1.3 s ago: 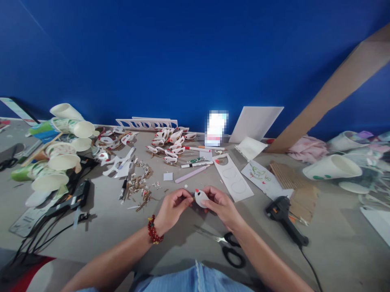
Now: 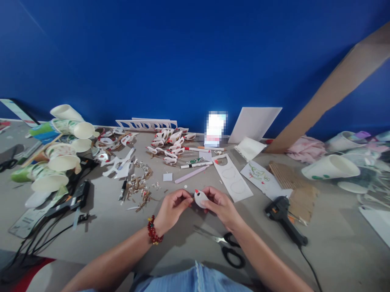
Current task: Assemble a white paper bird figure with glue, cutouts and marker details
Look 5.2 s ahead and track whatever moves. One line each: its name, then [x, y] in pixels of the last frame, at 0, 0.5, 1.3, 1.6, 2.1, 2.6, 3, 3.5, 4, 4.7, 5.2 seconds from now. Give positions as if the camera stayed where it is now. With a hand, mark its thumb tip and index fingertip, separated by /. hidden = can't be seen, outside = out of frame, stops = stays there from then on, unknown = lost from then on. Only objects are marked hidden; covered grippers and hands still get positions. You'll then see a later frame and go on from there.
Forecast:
left hand: [193, 198]/[192, 203] [193, 198]/[192, 203] [193, 198]/[192, 203] [193, 198]/[192, 204] [193, 200]/[193, 198] [194, 205]/[193, 194] [195, 209]/[190, 183] [193, 208]/[196, 188] [194, 209]/[196, 187] [200, 215]/[198, 218] [202, 215]/[196, 221]
right hand: [200, 201]/[201, 198] [200, 201]/[200, 198] [200, 201]/[201, 199] [200, 201]/[201, 199] [201, 200]/[202, 197] [201, 201]/[201, 197] [199, 204]/[198, 193] [211, 198]/[208, 189] [241, 214]/[234, 216] [205, 209]/[205, 208] [203, 212]/[201, 210]

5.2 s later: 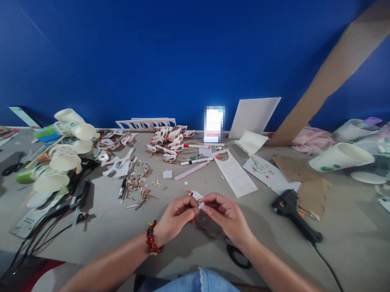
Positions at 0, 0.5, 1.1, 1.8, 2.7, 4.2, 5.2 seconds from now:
right hand: [202, 206]/[201, 204] [200, 207]/[199, 205] [199, 207]/[200, 205] [198, 208]/[201, 208] [204, 210]/[198, 208] [205, 211]/[200, 207] [203, 212]/[204, 215]

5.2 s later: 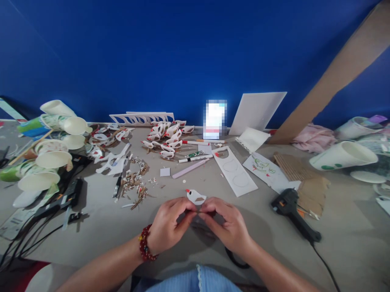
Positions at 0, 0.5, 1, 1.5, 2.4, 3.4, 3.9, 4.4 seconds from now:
black hot glue gun: [291, 210] [291, 210] [293, 209] [350, 206] [226, 203] [224, 205] stops
small cardboard leg piece: hidden [195, 210] [198, 211] [185, 191] [189, 195] stops
left hand: [193, 213]/[196, 214] [192, 212]/[196, 213] [193, 214]/[197, 213] [181, 192]/[181, 192] [189, 196]/[187, 195] stops
right hand: [202, 213]/[203, 217] [217, 212]/[212, 204] [296, 219]/[298, 210] [350, 206]/[315, 198] [218, 210]/[214, 214] [216, 213]/[213, 217] stops

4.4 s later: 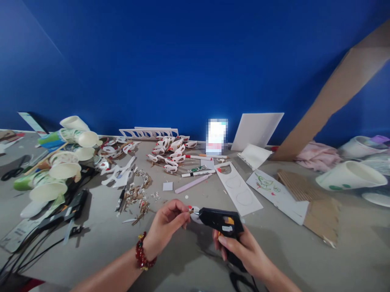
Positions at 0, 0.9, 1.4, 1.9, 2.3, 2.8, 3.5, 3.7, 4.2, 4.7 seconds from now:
white paper bird figure: [197, 217] [197, 217] [197, 217] [197, 217] [197, 214] [202, 211] stops
black hot glue gun: [225, 226] [237, 217] [311, 239] [298, 235] stops
small cardboard leg piece: [190, 213] [185, 207] [183, 206] [186, 208] [183, 207] [191, 216] [194, 217] stops
left hand: [192, 213]/[187, 215] [184, 208]/[181, 209] [180, 207]/[179, 208] [184, 208]/[182, 210] [183, 207]/[181, 210] [190, 217]/[188, 220] [194, 216]/[189, 221] stops
right hand: [218, 235]/[215, 237] [231, 224]/[232, 219] [310, 248]/[317, 242] [244, 232]/[241, 220] [206, 219]/[205, 215] [205, 213]/[205, 211] [202, 215]/[203, 213] stops

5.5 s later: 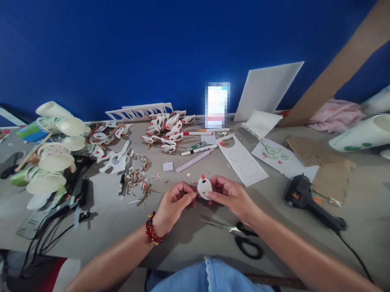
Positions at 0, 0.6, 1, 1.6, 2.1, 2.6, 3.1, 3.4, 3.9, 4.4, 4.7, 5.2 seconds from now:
white paper bird figure: [205, 188] [205, 189] [205, 189] [205, 189] [205, 188] [205, 188] [207, 187] [206, 187] [205, 190] [205, 196] [204, 200] [201, 197]
small cardboard leg piece: [197, 194] [198, 194] [198, 194] [198, 194] [198, 194] [198, 195] [198, 195] [198, 195] [199, 199] [201, 207] hidden hidden
left hand: [197, 192]/[193, 197] [197, 192]/[193, 197] [198, 192]/[194, 198] [197, 193]/[193, 197] [197, 192]/[194, 197] [197, 193]/[194, 197] [193, 194]/[195, 195] [195, 193]/[194, 196] [190, 188]/[191, 191] [191, 189]/[195, 190] [199, 198]/[200, 188] [197, 196]/[196, 186]
right hand: [205, 193]/[206, 190] [205, 193]/[207, 190] [205, 194]/[207, 190] [205, 193]/[207, 190] [205, 193]/[207, 190] [205, 194]/[207, 190] [208, 192]/[207, 188] [208, 192]/[207, 188] [208, 194]/[205, 191] [207, 199]/[205, 196] [206, 203]/[207, 203] [208, 195]/[205, 192]

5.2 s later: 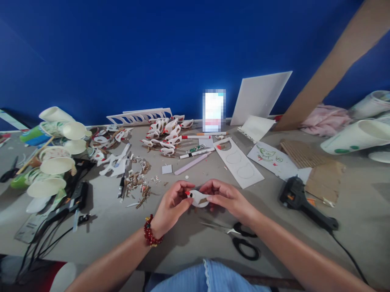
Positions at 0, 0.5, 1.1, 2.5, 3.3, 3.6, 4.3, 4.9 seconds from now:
white paper bird figure: [199, 199] [197, 199] [198, 199] [198, 202] [203, 195] [202, 191] [204, 192] [204, 194]
left hand: [195, 197]/[194, 188] [196, 200]/[196, 190] [194, 203]/[198, 195] [195, 204]/[199, 191] [188, 198]/[194, 188] [187, 195]/[193, 188] [184, 192]/[190, 187] [188, 194]/[193, 193]
right hand: [205, 196]/[202, 194] [207, 200]/[202, 196] [210, 203]/[202, 194] [208, 198]/[204, 191] [213, 189]/[208, 185] [213, 186]/[207, 182] [213, 199]/[200, 185] [212, 199]/[201, 187]

